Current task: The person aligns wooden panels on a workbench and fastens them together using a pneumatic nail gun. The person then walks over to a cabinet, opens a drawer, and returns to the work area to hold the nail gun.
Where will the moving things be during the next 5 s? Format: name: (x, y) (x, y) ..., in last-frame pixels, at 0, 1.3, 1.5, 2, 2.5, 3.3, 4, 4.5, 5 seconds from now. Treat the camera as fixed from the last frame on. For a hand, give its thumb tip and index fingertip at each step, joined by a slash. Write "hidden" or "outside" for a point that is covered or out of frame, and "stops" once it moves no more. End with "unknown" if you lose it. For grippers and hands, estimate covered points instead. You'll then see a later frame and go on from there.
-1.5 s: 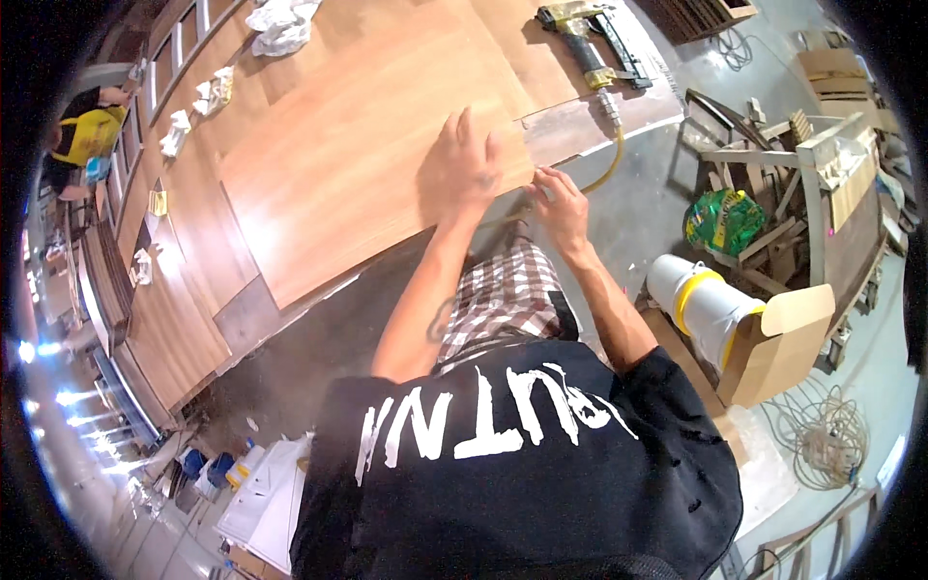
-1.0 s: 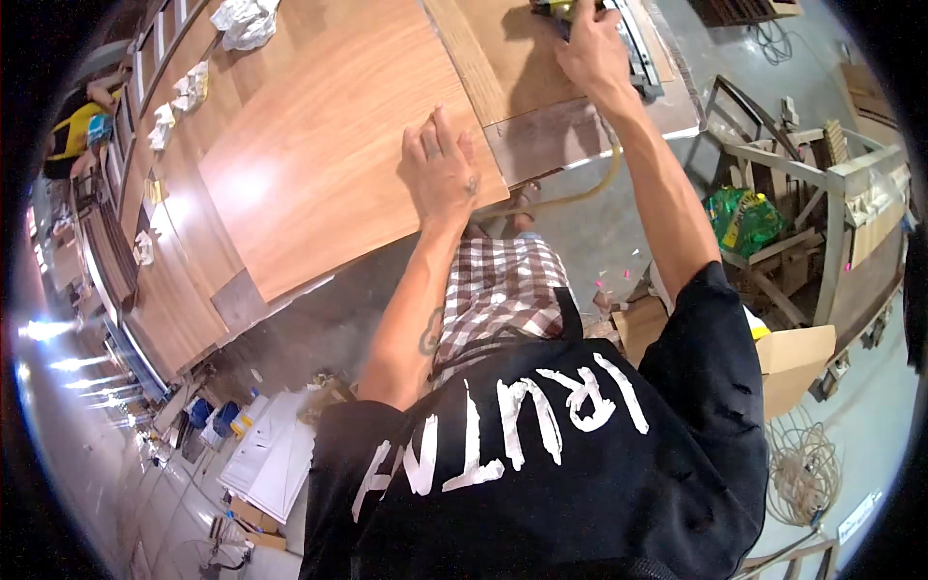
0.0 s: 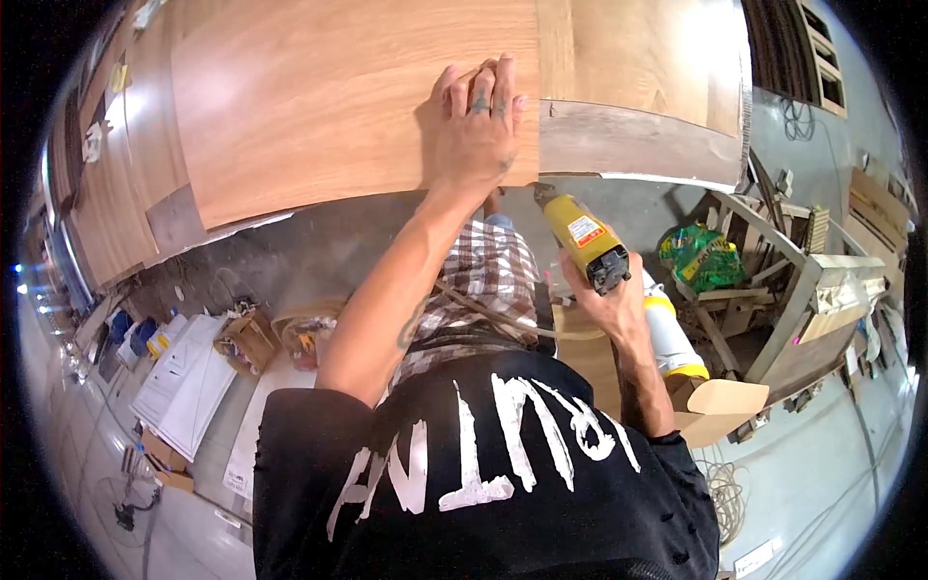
yellow pneumatic nail gun: (587, 244) (642, 245) (144, 135) (131, 61) (146, 51) (154, 248) (175, 248) (165, 220) outside
left hand: (521, 102)/(506, 59) (255, 84)/(225, 80) (234, 68)/(208, 69) (253, 45)/(221, 41) (255, 43)/(226, 35) (289, 157)/(250, 152) (270, 126)/(241, 136) (307, 113)/(269, 109) (446, 34)/outside
right hand: (564, 264)/(581, 237) (605, 291)/(666, 229) (178, 195)/(257, 64) (153, 52)/(166, 32) (166, 40)/(177, 23) (177, 234)/(183, 208) (195, 228)/(195, 214) (187, 205)/(192, 177) outside

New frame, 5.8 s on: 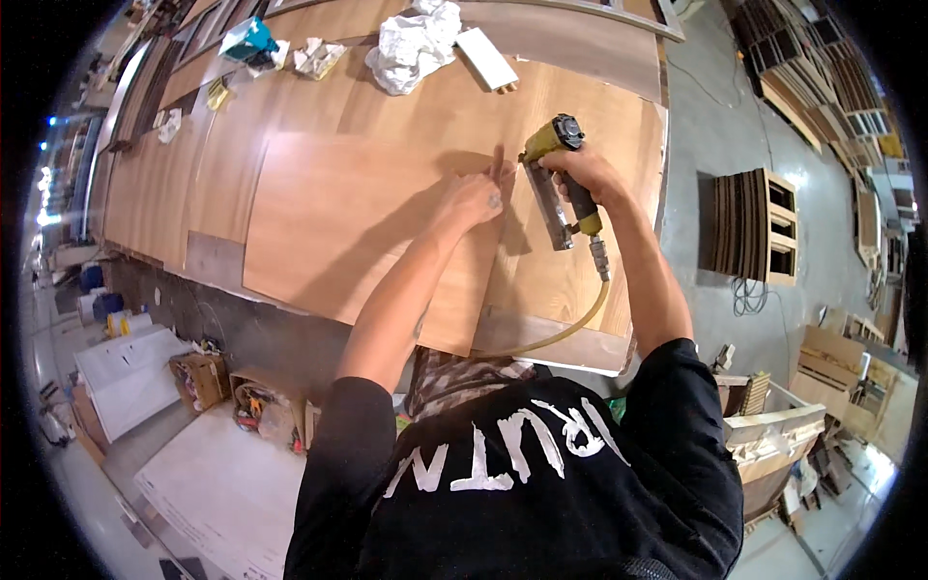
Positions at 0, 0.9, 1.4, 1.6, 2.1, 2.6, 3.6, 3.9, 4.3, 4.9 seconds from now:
yellow pneumatic nail gun: (560, 162) (560, 181) (560, 170) (558, 169) (561, 171) (593, 202) (575, 273) stops
light wooden panel: (374, 232) (374, 232) (374, 232) (374, 232) (374, 232) (374, 232) (376, 237) (376, 236) (356, 268) (333, 282)
left hand: (488, 197)/(498, 145) (490, 201)/(494, 153) (494, 202)/(496, 150) (491, 201)/(494, 151) (498, 205)/(491, 206) (467, 211)/(461, 174) (257, 277)/(242, 271) (250, 269)/(241, 263) (226, 302)/(243, 297) (258, 316)/(272, 304)
right hand: (546, 162)/(548, 164) (548, 178)/(552, 178) (547, 168)/(551, 170) (545, 167)/(549, 170) (547, 170)/(550, 173) (577, 188)/(585, 196) (491, 353)/(519, 353) (482, 351)/(513, 356) (480, 370)/(489, 371) (467, 356)/(468, 347)

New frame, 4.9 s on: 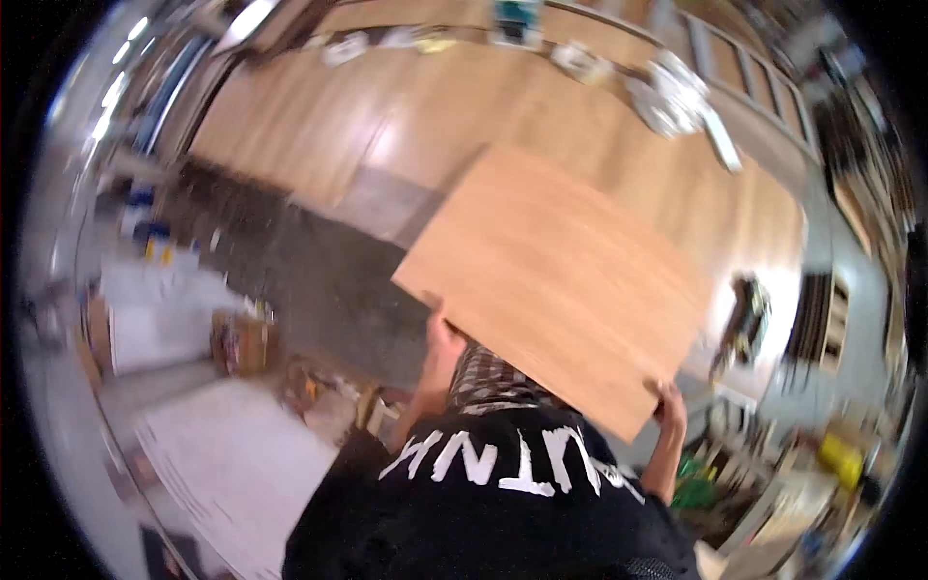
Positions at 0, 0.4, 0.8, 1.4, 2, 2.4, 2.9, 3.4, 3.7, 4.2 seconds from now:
light wooden panel: (558, 283) (513, 257) (357, 175) (255, 79) (232, 44) (245, 29) (265, 13) (262, 11) (251, 19) (257, 3)
left hand: (439, 295)/(451, 286) (385, 271)/(403, 259) (231, 204)/(266, 190) (190, 115)/(208, 104) (162, 181)/(177, 171) (150, 190)/(161, 183) (157, 172)/(169, 168) (154, 187)/(166, 185) (148, 200)/(160, 195) (158, 244)/(171, 238)
right hand: (660, 380)/(651, 373) (607, 407)/(630, 385) (474, 300)/(484, 283) (289, 135)/(299, 133) (216, 94)/(223, 90) (226, 69)/(232, 67) (247, 47)/(249, 46) (246, 46)/(247, 48) (234, 53)/(236, 55) (211, 83)/(217, 87)

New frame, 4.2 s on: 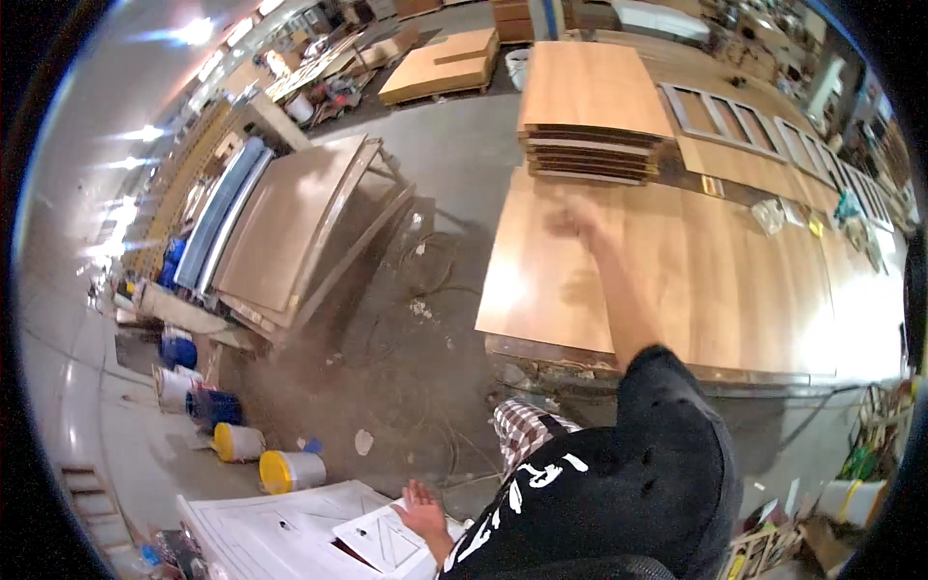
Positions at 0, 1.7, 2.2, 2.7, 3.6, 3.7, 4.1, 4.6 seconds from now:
yellow pneumatic nail gun: hidden hidden (898, 337) (885, 321) (671, 412) (614, 421) (457, 400) (386, 384)
left hand: (389, 502)/(403, 483) (724, 562)/(726, 564) (766, 565)/(762, 571) (787, 534)/(786, 533) (575, 551)/(572, 551) (542, 549)/(535, 550) (346, 539)/(359, 541) (301, 503)/(305, 516)
right hand: (567, 193)/(561, 205) (894, 349)/(891, 352) (898, 332)/(895, 326) (876, 327)/(877, 332) (671, 400)/(675, 387) (624, 408)/(630, 393) (486, 396)/(491, 385) (374, 337)/(377, 324)

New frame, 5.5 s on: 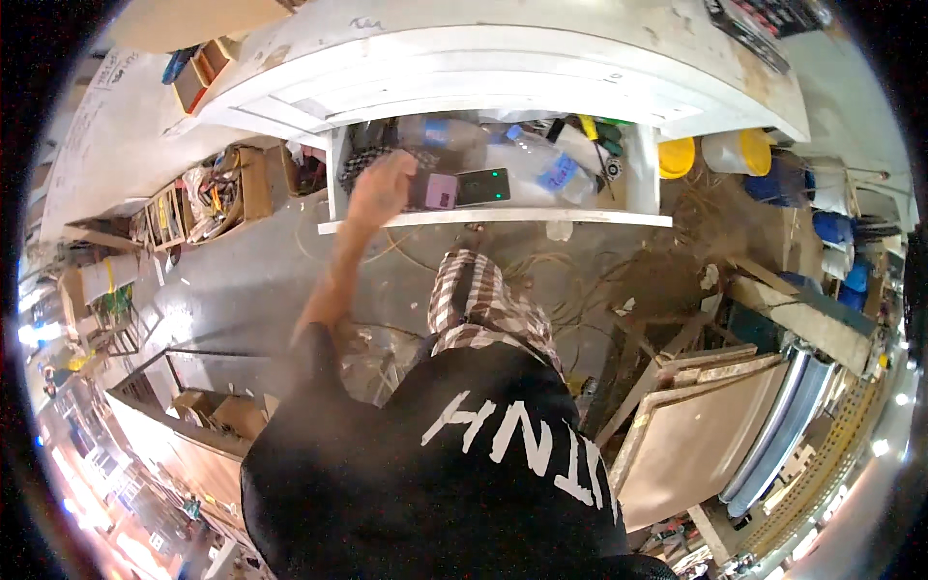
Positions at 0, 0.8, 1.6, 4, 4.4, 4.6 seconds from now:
yellow pneumatic nail gun: (584, 391) (546, 389) (545, 383) (459, 440) (447, 456) (436, 447)
left hand: (405, 180)/(424, 164) (344, 221)/(359, 219) (389, 208)/(410, 193) (622, 272)/(615, 269) (578, 475)/(579, 469) (579, 463)/(584, 460)
right hand: (565, 397)/(567, 402) (522, 390)/(532, 396) (529, 388)/(538, 397) (461, 429)/(446, 420) (451, 447)/(436, 433) (446, 435)/(437, 422)

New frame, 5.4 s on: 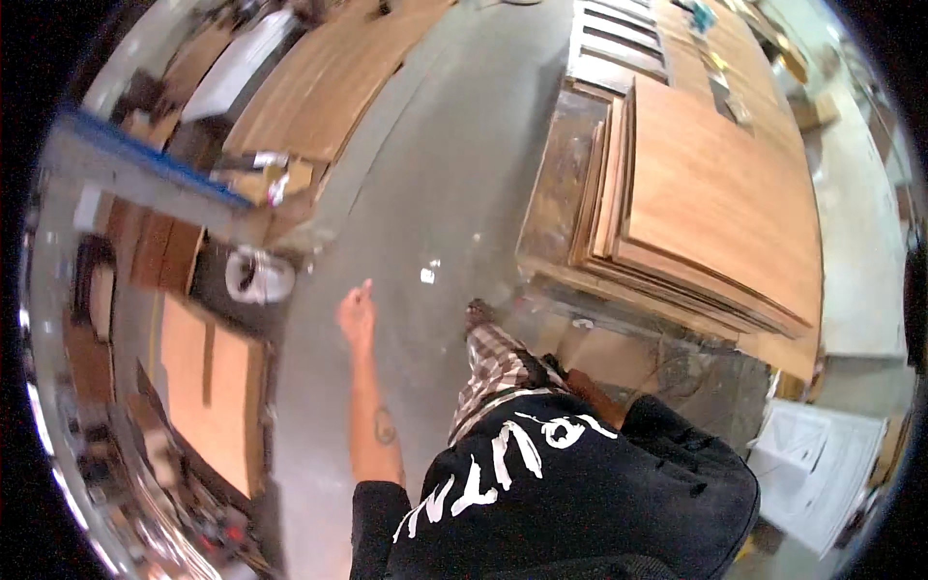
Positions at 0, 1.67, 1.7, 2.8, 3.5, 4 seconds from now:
yellow pneumatic nail gun: hidden (421, 150) (423, 146) (562, 102) (568, 102) (572, 103)
light wooden panel: (718, 196) (718, 196) (718, 196) (715, 178) stops
left hand: (378, 286)/(371, 308) (610, 100)/(613, 106) (608, 94)/(620, 100) (626, 85)/(618, 98) (618, 76)/(605, 97) (622, 78)/(618, 100)
right hand: (558, 386)/(561, 377) (426, 135)/(421, 142) (430, 130)/(425, 137) (555, 102)/(561, 95) (560, 103)/(565, 94) (565, 103)/(576, 92)

